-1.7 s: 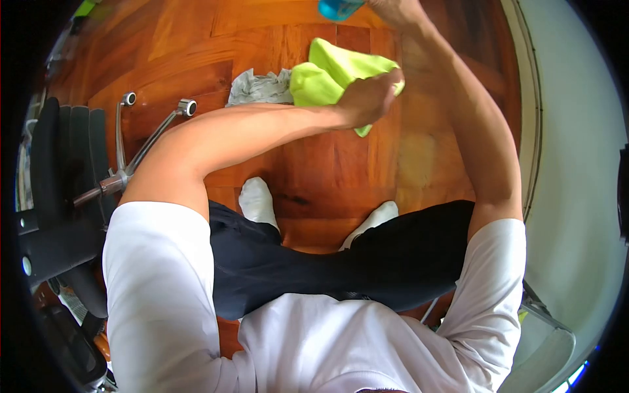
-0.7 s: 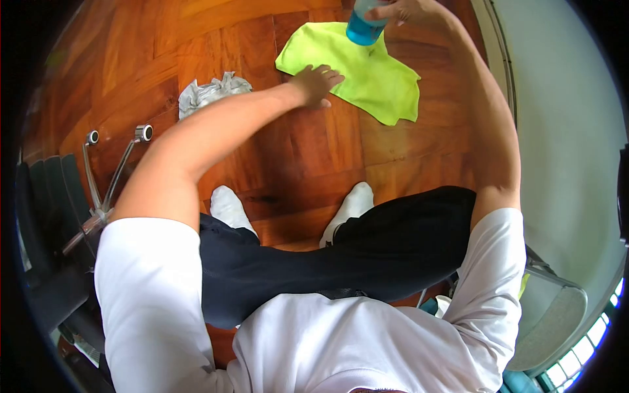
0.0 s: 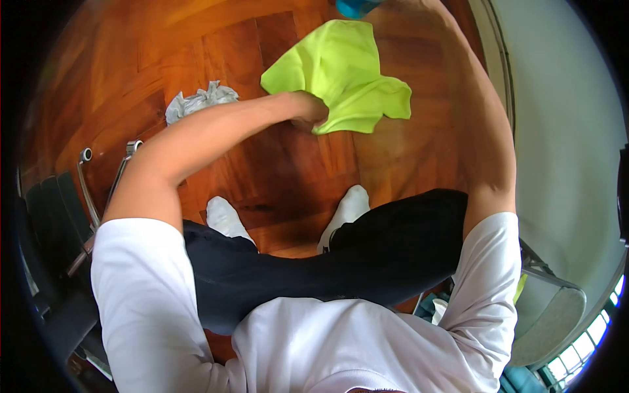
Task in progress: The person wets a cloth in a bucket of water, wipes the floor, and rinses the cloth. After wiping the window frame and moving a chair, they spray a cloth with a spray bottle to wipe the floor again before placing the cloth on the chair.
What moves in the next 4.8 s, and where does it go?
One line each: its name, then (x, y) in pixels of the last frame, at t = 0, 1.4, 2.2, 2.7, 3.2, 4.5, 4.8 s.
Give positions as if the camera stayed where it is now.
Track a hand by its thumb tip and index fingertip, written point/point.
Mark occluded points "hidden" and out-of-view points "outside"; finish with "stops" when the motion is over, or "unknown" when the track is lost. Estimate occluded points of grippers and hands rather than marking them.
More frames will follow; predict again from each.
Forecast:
yellow-green cloth: (339, 77) (330, 86) stops
spray bottle with blue liquid: (356, 7) (325, 49) (331, 57) stops
crumpled gray rag: (200, 101) (200, 101) (288, 45) (328, 47) (335, 43) stops
small green cloth: hidden hidden hidden hidden hidden (510, 352) outside
left hand: (310, 115)/(316, 113) (211, 85)/(208, 74) (288, 20)/(301, 7) (330, 19)/(341, 7) (267, 71)/(273, 59) outside/(408, 381) (514, 338)/(519, 330)
right hand: outside (328, 61)/(325, 37) (376, 56)/(379, 42) (387, 44)/(388, 41) (375, 38)/(385, 38) (502, 369)/(500, 367) outside

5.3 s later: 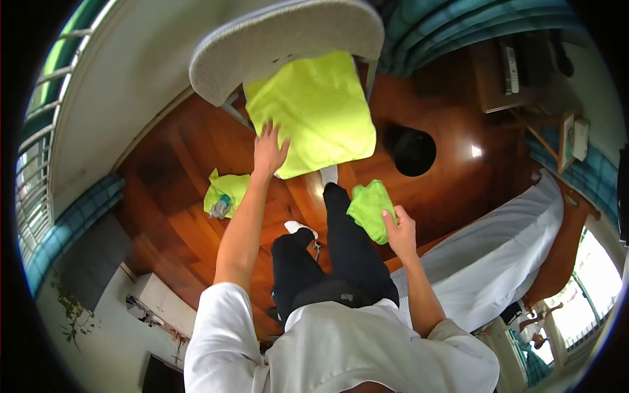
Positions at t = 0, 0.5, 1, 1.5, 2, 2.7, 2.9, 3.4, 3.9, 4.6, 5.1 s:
small green cloth: (371, 209) (446, 220) outside (396, 185) (349, 186) (341, 167) (343, 165) (329, 192) (335, 230) (340, 207) (334, 196)
gray folding chair: (300, 79) (300, 79) (300, 79) (300, 79) (300, 79) (290, 75) (291, 74) (289, 90) (280, 133) (298, 131) (296, 111)
yellow-green towel: (313, 114) (335, 115) (335, 115) (335, 115) (335, 115) (340, 112) (341, 115) (338, 145) (340, 207) (347, 181) (341, 159)
left hand: (286, 136)/(276, 120) (187, 177)/(186, 171) outside (291, 28)/outside (289, 23)/(280, 5) (295, 17)/(281, 3) (296, 14)/outside (290, 47)/(271, 21) (298, 154)/(249, 92) (316, 156)/(295, 144) (316, 81)/(295, 57)
right hand: (387, 209)/(393, 216) (443, 210)/(446, 210) (441, 31)/outside (397, 157)/(390, 156) (359, 185)/(360, 173) (363, 136)/(347, 151) (369, 135)/(348, 147) (359, 162)/(337, 165) (368, 203)/(350, 195) (364, 183)/(352, 180) (358, 173)/(347, 172)

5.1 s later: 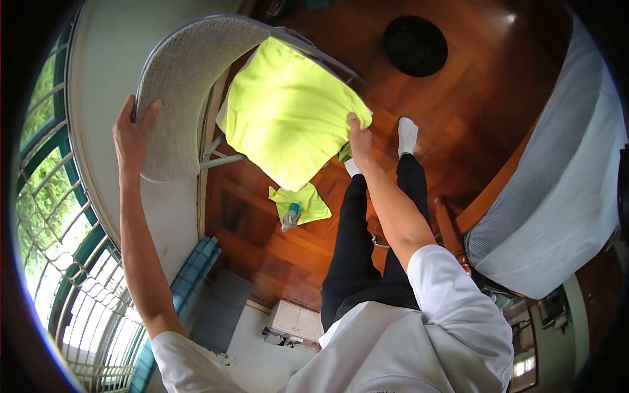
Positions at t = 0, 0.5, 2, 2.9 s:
gray folding chair: (241, 106) (241, 97) (162, 162) (234, 15)
yellow-green towel: (293, 114) (289, 109) (279, 156) (303, 28)
left hand: (157, 99)/(144, 99) (165, 85)/(150, 87) (162, 91)/(172, 94) outside
right hand: (350, 111)/(347, 118) (356, 112)/(355, 117) (402, 148)/(383, 141) (407, 14)/(400, 26)

